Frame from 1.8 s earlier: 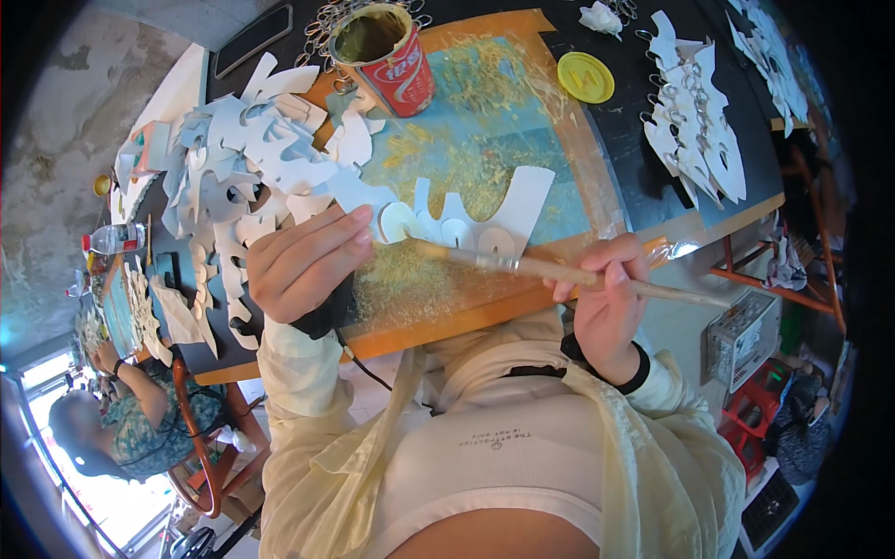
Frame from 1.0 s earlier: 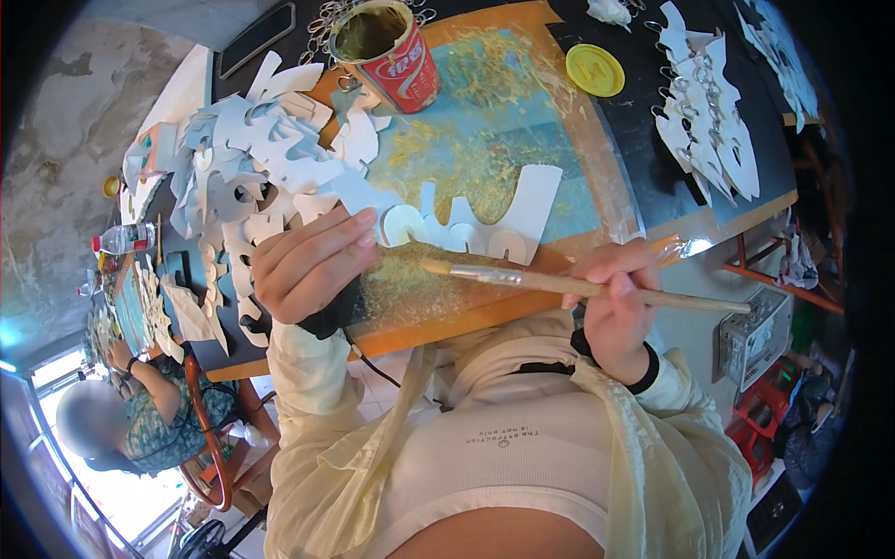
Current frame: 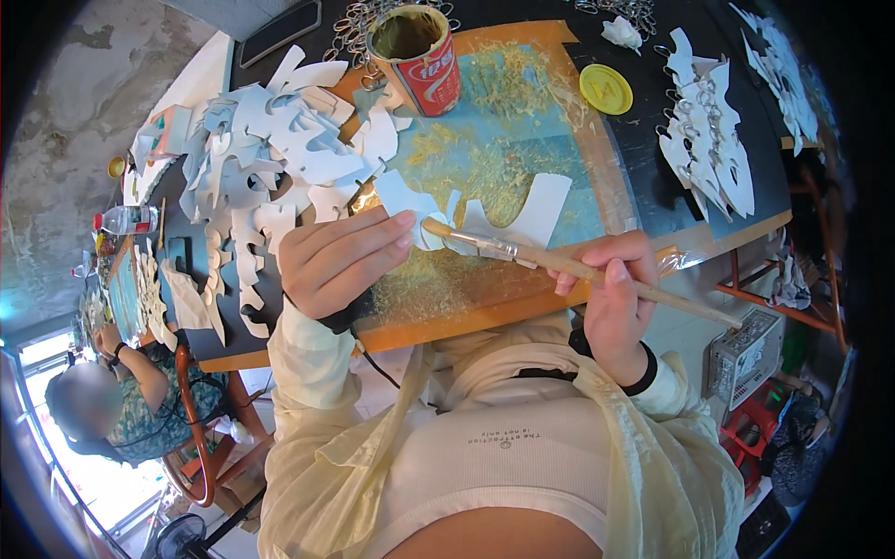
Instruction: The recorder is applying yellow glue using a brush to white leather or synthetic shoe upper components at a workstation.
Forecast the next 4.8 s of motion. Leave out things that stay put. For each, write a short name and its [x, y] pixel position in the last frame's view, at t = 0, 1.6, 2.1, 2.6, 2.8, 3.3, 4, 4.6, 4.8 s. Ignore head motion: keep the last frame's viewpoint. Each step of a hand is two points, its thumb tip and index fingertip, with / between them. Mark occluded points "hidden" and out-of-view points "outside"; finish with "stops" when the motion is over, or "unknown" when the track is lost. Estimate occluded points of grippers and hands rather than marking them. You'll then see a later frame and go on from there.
white notched leather shoe piece: [473, 229] [483, 270] [473, 255] [481, 239] [492, 252] [489, 195] [605, 104] [500, 208] [496, 207]
wooden glue brush: [582, 271] hidden hidden [794, 150] [706, 154] [678, 138] hidden outside outside
left hand: [397, 243]/[401, 238] [396, 294]/[387, 299] [399, 282]/[393, 284] [370, 261]/[371, 261] [374, 258]/[372, 265] [378, 261]/[386, 210] [544, 183]/[573, 148] [416, 237]/[429, 224] [414, 241]/[426, 232]

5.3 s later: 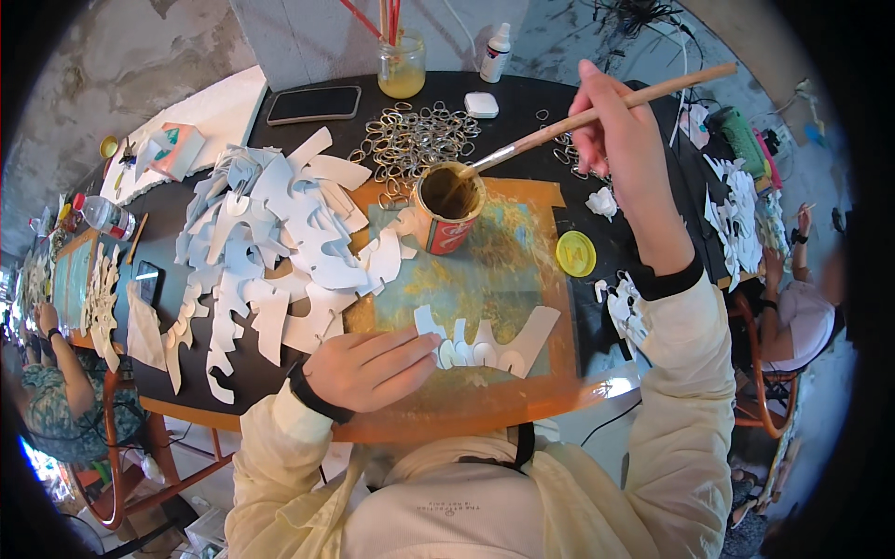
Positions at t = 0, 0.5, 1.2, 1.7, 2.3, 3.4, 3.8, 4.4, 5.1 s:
wooden glue brush: [590, 116] [641, 161] [554, 407] [547, 405] [534, 410] [519, 414] stops
left hand: [407, 360]/[421, 356] [406, 356]/[420, 353] [397, 344]/[402, 353] stops
right hand: [581, 73]/[575, 119] [635, 124]/[624, 161] [583, 392]/[565, 400] [563, 386]/[548, 396] [550, 393]/[537, 402] [530, 405]/[522, 409] [534, 410]/[526, 412] [526, 426]/[525, 427] [527, 415]/[525, 417]

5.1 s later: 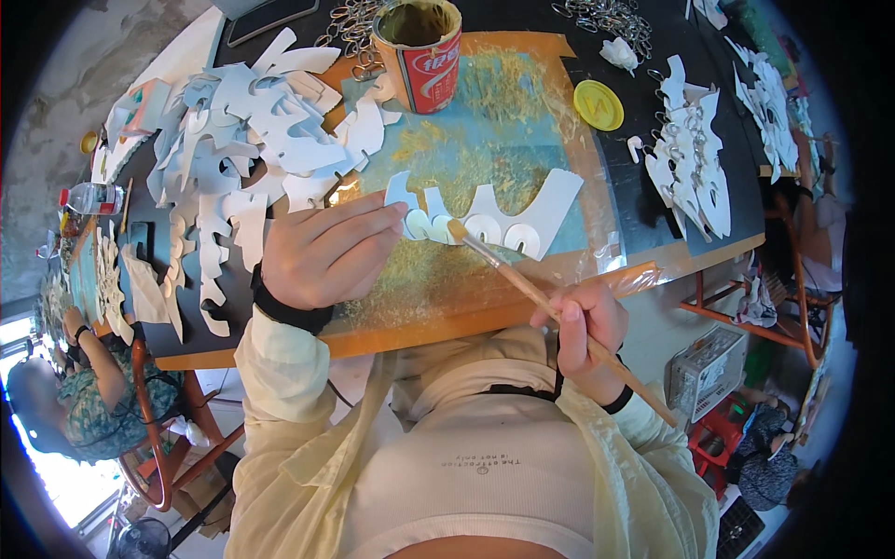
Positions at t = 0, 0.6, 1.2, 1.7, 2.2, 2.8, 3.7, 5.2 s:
white notched leather shoe piece: [471, 224] [476, 221] [476, 223] [495, 230] [665, 271] [652, 293] [544, 236] outside
wooden glue brush: [557, 310] [566, 301] [558, 285] [634, 275] [734, 261] [709, 242] [571, 145] [676, 134]
left hand: [381, 226]/[383, 229] [383, 222]/[382, 231] [388, 225]/[384, 233] [378, 218]/[398, 211] [552, 268]/[542, 219] [613, 362]/[602, 318] [443, 227]/[438, 210] outside
right hand: [565, 301]/[563, 305] [575, 287]/[562, 294] [588, 266]/[571, 278] [675, 271]/[653, 261] [697, 280]/[717, 233] [667, 286]/[688, 190] [575, 128]/[555, 111] outside

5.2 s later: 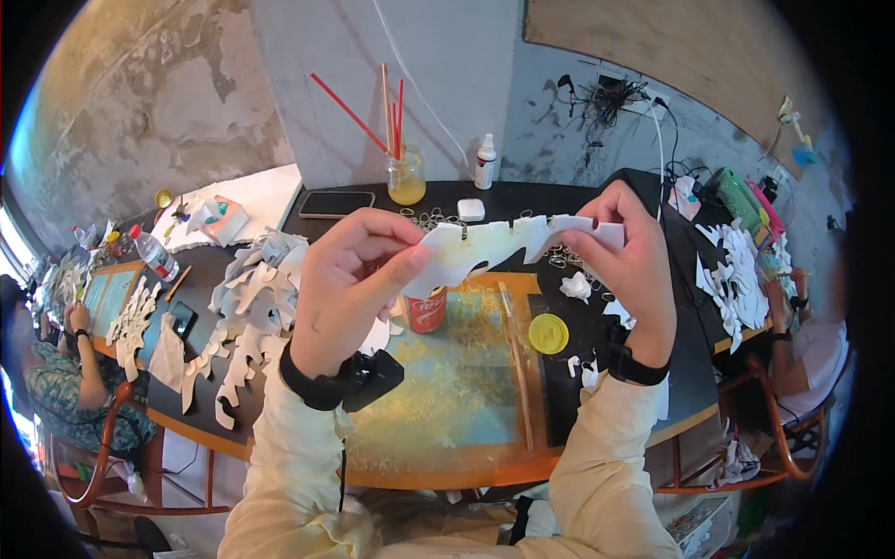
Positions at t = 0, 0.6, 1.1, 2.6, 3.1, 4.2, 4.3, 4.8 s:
white notched leather shoe piece: [506, 240] [463, 262] [463, 257] [417, 292] [453, 267] [473, 373] [469, 384] [467, 285]
left hand: [422, 255]/[417, 245] [435, 262]/[422, 252] [439, 258]/[425, 247] [334, 243]/[323, 225] [347, 236]/[336, 222] [416, 349]/[414, 335] [416, 347]/[418, 335] [392, 261]/[388, 253]
right hand: [563, 239]/[589, 227] [508, 262]/[525, 246] [522, 254]/[520, 243] [513, 254]/[513, 238] [508, 290]/[516, 266] [620, 225]/[633, 152] [647, 239]/[666, 155] [518, 297]/[534, 226]

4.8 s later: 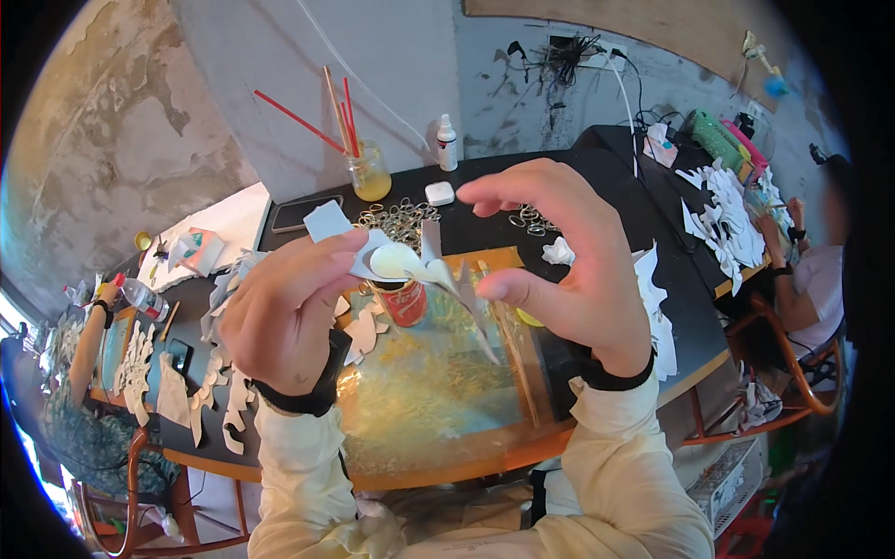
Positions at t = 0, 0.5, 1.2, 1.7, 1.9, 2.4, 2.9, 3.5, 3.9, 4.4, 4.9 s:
white notched leather shoe piece: [427, 271] [429, 304] [445, 266] [454, 319] [465, 317] [436, 351] [450, 347] [449, 291] [443, 263] [447, 387] [430, 490]
left hand: [346, 260]/[336, 253] [376, 306]/[357, 299] [394, 282]/[389, 268] [379, 296]/[392, 286] [377, 283]/[386, 272] [348, 291]/[358, 281] [360, 284]/[359, 275] [348, 271]/[341, 258] [330, 249]/[320, 234] [353, 369]/[340, 334] [331, 444]/[317, 415]
right hand: [479, 276]/[484, 196] [464, 288]/[453, 268] [482, 265]/[483, 254] outside outside outside outside outside outside outside [704, 541]/[662, 539]

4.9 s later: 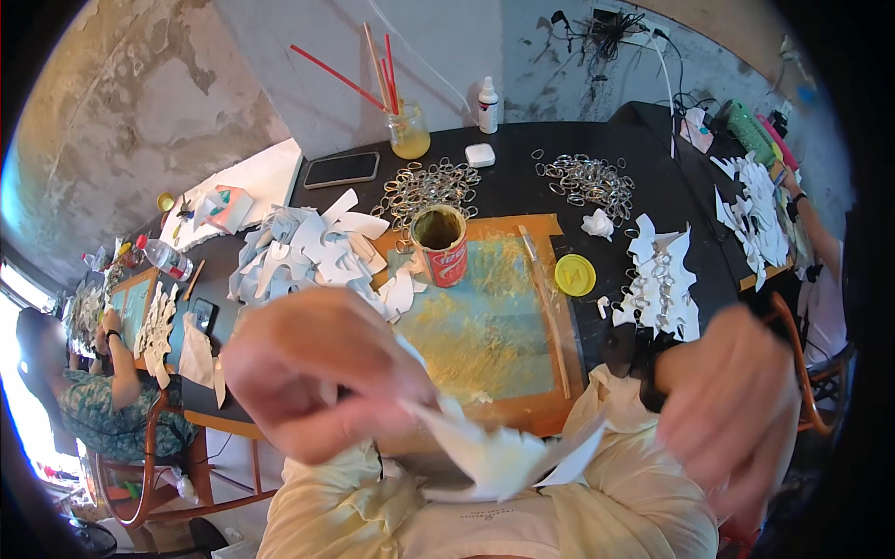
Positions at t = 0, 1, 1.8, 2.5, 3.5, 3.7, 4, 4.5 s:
white notched leather shoe piece: [503, 458] [516, 517] [527, 336] [505, 321] [499, 319] [498, 322] [494, 327] [483, 329]
metal ring: hidden hidden hidden hidden [488, 261] [463, 296] [458, 308] [461, 310]
left hand: [399, 413]/[392, 382] [356, 495]/[357, 488] [445, 322]/[439, 315] [438, 318]/[433, 315] [439, 310]/[433, 306] [439, 311]/[433, 307] [435, 316]/[430, 310] [437, 322]/[430, 315]
right hand: [726, 519]/[693, 513] [676, 483]/[660, 462] [565, 347]/[579, 338] [472, 204]/[478, 198] [491, 264]/[488, 252] [469, 291]/[465, 280] [466, 302]/[463, 295] [467, 303]/[466, 293]

